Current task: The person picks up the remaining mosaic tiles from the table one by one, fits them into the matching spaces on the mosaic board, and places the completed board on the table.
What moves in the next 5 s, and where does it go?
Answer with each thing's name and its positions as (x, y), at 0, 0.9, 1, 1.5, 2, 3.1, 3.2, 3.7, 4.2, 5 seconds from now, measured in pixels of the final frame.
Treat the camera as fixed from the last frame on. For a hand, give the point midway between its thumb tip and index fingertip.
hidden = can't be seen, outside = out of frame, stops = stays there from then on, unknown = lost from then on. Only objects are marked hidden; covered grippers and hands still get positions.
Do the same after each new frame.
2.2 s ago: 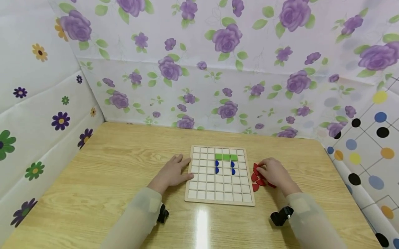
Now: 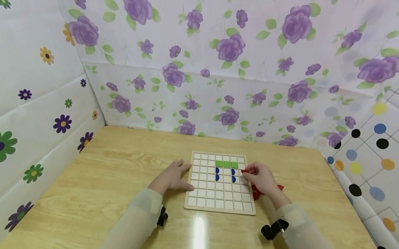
red quarter-circle tile: (244, 172) (235, 174) (234, 174) (228, 177) (225, 178) (217, 181) (216, 181) (213, 183) stops
right hand: (241, 170) (231, 173) (231, 173) (226, 174) (224, 175) (216, 177) (215, 177) (212, 179) (210, 180) (210, 183)

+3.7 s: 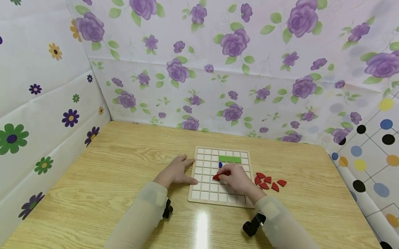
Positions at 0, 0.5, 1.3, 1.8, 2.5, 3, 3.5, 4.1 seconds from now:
right hand: (215, 174) (213, 175) (213, 177) (220, 176) (237, 173) (250, 171) (258, 171) (259, 173)

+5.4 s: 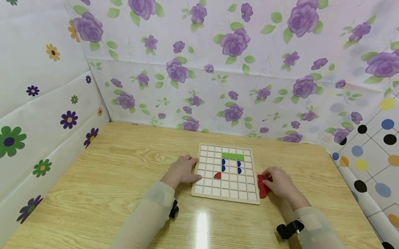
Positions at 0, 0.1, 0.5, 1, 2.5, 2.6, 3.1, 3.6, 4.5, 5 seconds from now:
red quarter-circle tile: (261, 177) (261, 178) (260, 179) (258, 174) (248, 175) (248, 175) (244, 176) (239, 175) (235, 175) (233, 175)
right hand: (258, 177) (259, 178) (258, 178) (256, 174) (246, 173) (245, 173) (242, 174) (237, 174) (233, 174) (231, 174)

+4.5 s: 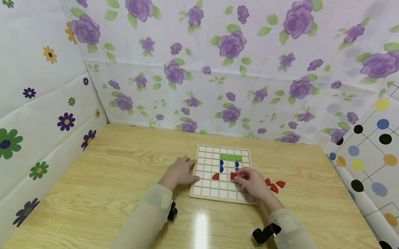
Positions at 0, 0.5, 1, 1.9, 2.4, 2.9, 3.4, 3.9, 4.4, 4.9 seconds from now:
red quarter-circle tile: (233, 176) (231, 176) (228, 176) (225, 176) stops
right hand: (231, 175) (229, 175) (226, 176) (223, 175) (222, 175) (221, 176) (221, 177) (223, 176) (226, 177) (232, 177)

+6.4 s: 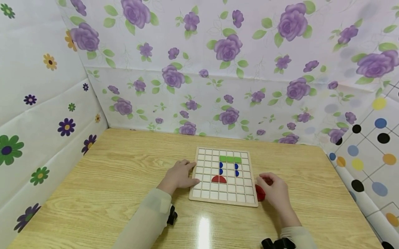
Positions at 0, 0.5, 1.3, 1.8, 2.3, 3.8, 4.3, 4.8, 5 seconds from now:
red quarter-circle tile: (266, 184) (266, 184) (266, 184) (269, 183) (268, 182) (263, 181) (261, 180) (255, 180) (253, 180)
right hand: (254, 175) (260, 175) (265, 177) (263, 182) (263, 181) (260, 178) (258, 178) (253, 178) (251, 177)

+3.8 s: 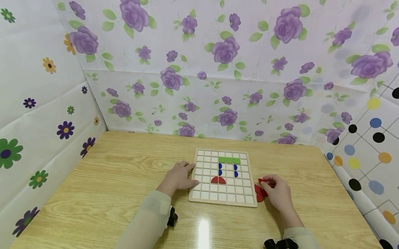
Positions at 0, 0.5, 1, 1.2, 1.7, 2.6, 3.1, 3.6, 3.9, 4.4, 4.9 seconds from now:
red quarter-circle tile: (262, 181) (260, 180) (254, 181) (252, 181) (248, 181) (237, 182) (232, 182) (227, 181) (226, 181) (223, 181) (220, 182)
right hand: (258, 178) (257, 178) (252, 178) (249, 178) (245, 179) (234, 179) (229, 180) (226, 180) (224, 180) (220, 180) (218, 181)

